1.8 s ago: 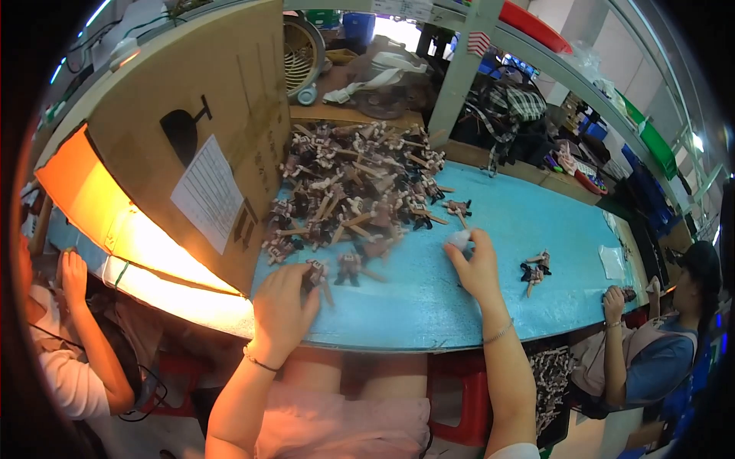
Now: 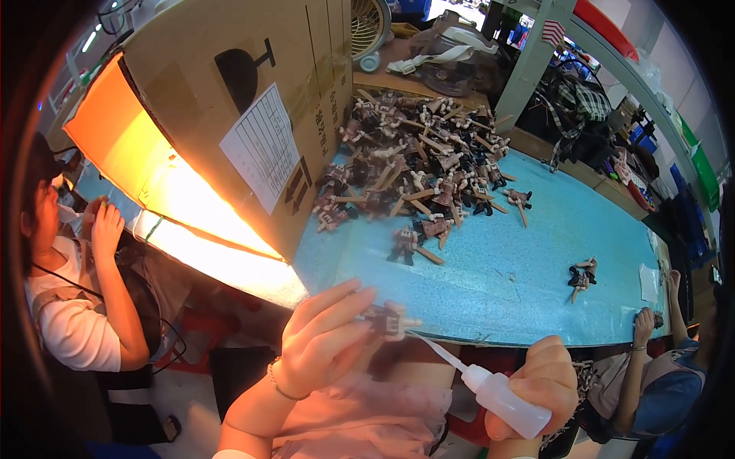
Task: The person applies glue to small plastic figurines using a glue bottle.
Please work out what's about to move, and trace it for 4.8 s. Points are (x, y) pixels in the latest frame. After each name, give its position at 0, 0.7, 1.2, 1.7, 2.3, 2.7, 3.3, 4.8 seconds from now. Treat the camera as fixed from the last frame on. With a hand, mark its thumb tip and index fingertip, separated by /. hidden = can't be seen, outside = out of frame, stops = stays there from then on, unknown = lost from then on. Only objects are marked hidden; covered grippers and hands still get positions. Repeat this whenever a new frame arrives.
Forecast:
translucent glue bottle: (508, 402) (519, 409) (512, 407) (519, 397) (513, 398) (541, 343) (524, 236) hidden
brown plastic figurine with sword: (386, 321) (384, 322) (382, 322) (382, 326) (381, 328) (373, 319) (285, 311) (267, 339)
left hand: (373, 328)/(360, 322) (364, 331)/(355, 320) (366, 337)/(352, 318) (368, 342)/(354, 319) (366, 342)/(356, 325) (363, 338)/(348, 315) (282, 326)/(285, 298) (261, 358)/(274, 332)
right hand: (472, 430)/(520, 383) (479, 440)/(527, 389) (472, 446)/(521, 388) (495, 434)/(533, 376) (486, 429)/(530, 377) (541, 361)/(548, 328) (519, 239)/(536, 230) (287, 330)/(270, 314)

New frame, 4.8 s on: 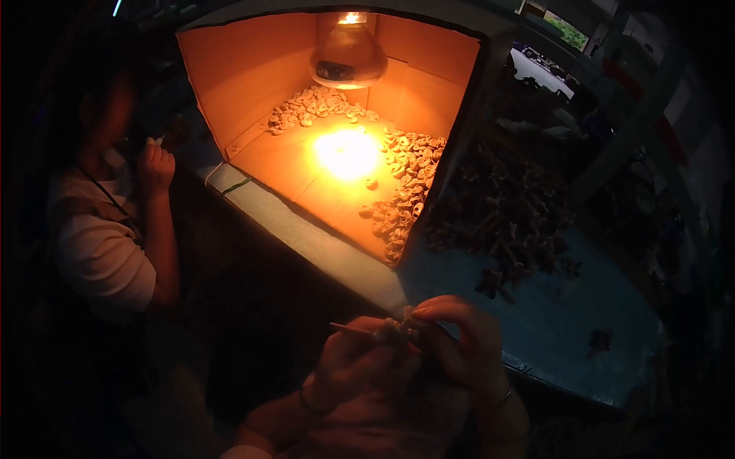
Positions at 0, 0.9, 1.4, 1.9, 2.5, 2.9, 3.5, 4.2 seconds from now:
brown plastic figurine with sword: (397, 333) (454, 339) (453, 329) (497, 360) (503, 353) (548, 368) (556, 381) (527, 368)
left hand: (384, 350)/(401, 328) (446, 352)/(443, 330) (446, 343)/(443, 323) (482, 347)/(495, 327) (490, 400)/(483, 322) (485, 395)/(476, 321) (475, 386)/(477, 325) (500, 395)/(511, 329)
right hand: (418, 328)/(421, 311) (469, 351)/(478, 343) (454, 356)/(468, 326) (481, 393)/(503, 332) (466, 374)/(492, 326) (487, 383)/(503, 335) (497, 395)/(505, 345) (512, 395)/(521, 349)

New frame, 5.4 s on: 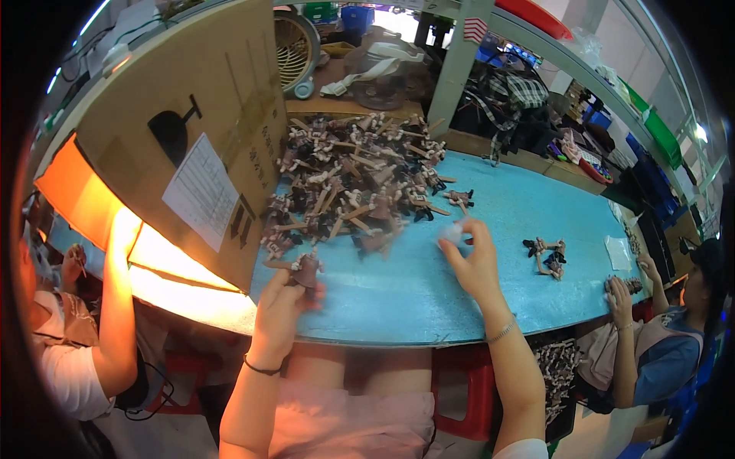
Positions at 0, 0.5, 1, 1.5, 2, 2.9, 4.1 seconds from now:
translucent glue bottle: (452, 234) (454, 280) (483, 392) (458, 389) (463, 393) (459, 401) (466, 393)
brown plastic figurine with sword: (305, 273) (324, 283) (349, 340) (343, 345) stops
left hand: (299, 288)/(309, 266) (322, 300)/(329, 272) (337, 341)/(325, 339) (334, 343)/(322, 347) (341, 345)/(322, 345) (339, 350)/(318, 342) (350, 363)/(320, 343)
right hand: (442, 245)/(456, 226) (455, 288)/(459, 271) (473, 433)/(501, 369) (434, 424)/(475, 375) (429, 381)/(479, 374) (431, 444)/(472, 386) (443, 447)/(480, 380)

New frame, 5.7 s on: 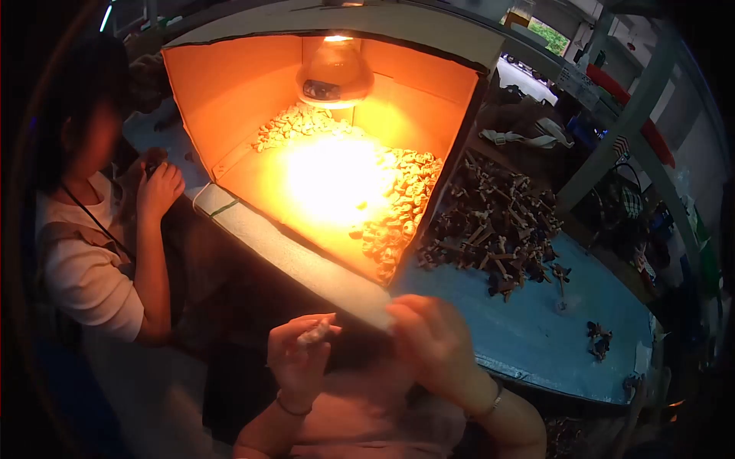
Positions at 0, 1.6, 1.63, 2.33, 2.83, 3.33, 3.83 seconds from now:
brown plastic figurine with sword: (315, 334) (503, 358) (506, 358) (517, 350) (515, 347) (549, 364) (572, 364)
left hand: (325, 342)/(306, 321) (451, 381)/(446, 336) (453, 382)/(447, 336) (451, 360)/(454, 342) (468, 363)/(457, 338) (488, 359)/(494, 345) (509, 396)/(493, 345)
right hand: (403, 326)/(397, 311) (471, 363)/(479, 351) (473, 364)/(480, 352) (477, 363)/(489, 346) (464, 367)/(482, 335) (489, 405)/(506, 348) (485, 398)/(501, 346)

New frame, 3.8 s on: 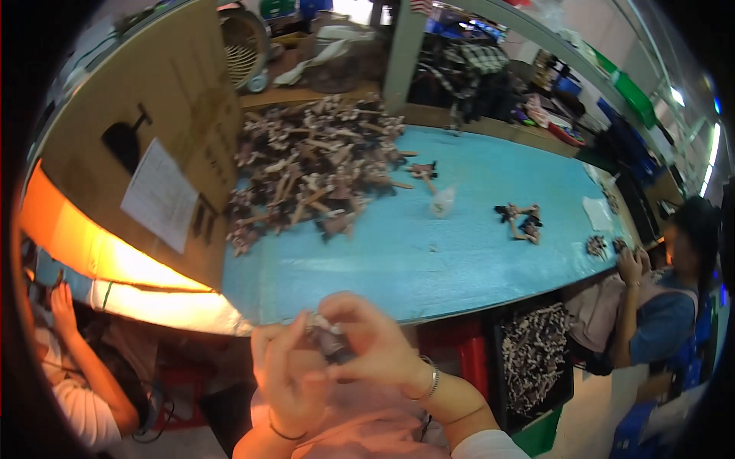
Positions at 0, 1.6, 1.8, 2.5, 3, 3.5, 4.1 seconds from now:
translucent glue bottle: (442, 203) (442, 203) (442, 203) (448, 206) (435, 254) (437, 261) (467, 251)
brown plastic figurine with sword: (328, 340) (415, 309) (435, 272) (543, 240) stops
brown plastic figurine with sword: (335, 225) (335, 225) (335, 225) (339, 243) (330, 266) (317, 272) (308, 300)
left hand: (333, 376)/(302, 317) (404, 344)/(388, 293) (395, 319)/(393, 279) (338, 255)/(328, 226) (327, 275)/(304, 223) (327, 284)/(311, 257) (311, 309)/(292, 294)
right hand: (330, 377)/(324, 309) (414, 338)/(417, 290) (432, 289)/(443, 256) (436, 222)/(452, 198) (428, 263)/(430, 248) (431, 268)/(433, 257) (496, 252)/(472, 240)

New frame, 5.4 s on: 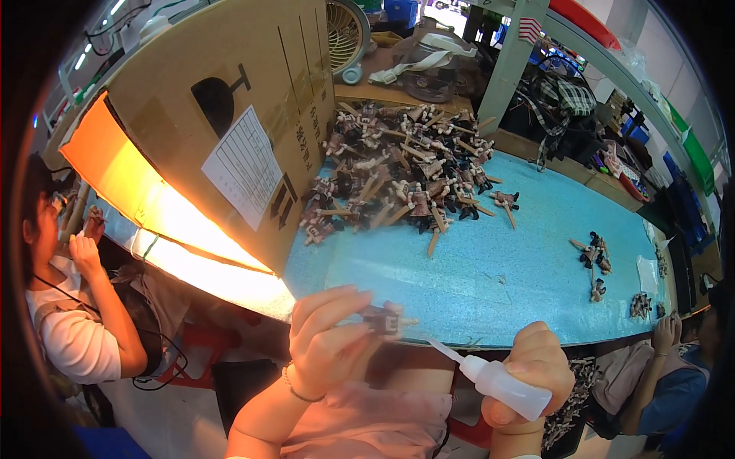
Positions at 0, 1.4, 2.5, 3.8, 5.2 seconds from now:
translucent glue bottle: (506, 388) (518, 389) (515, 384) (529, 244) (532, 258)
brown plastic figurine with sword: (385, 320) (377, 319) (377, 324) (315, 353) (223, 361)
left hand: (373, 326)/(359, 328) (384, 335)/(360, 317) (381, 339)/(356, 320) (341, 348)/(312, 333) (248, 357)/(229, 343)
right hand: (467, 435)/(508, 372) (488, 442)/(523, 371) (491, 434)/(524, 366) (519, 244)/(528, 237) (283, 315)/(273, 297)

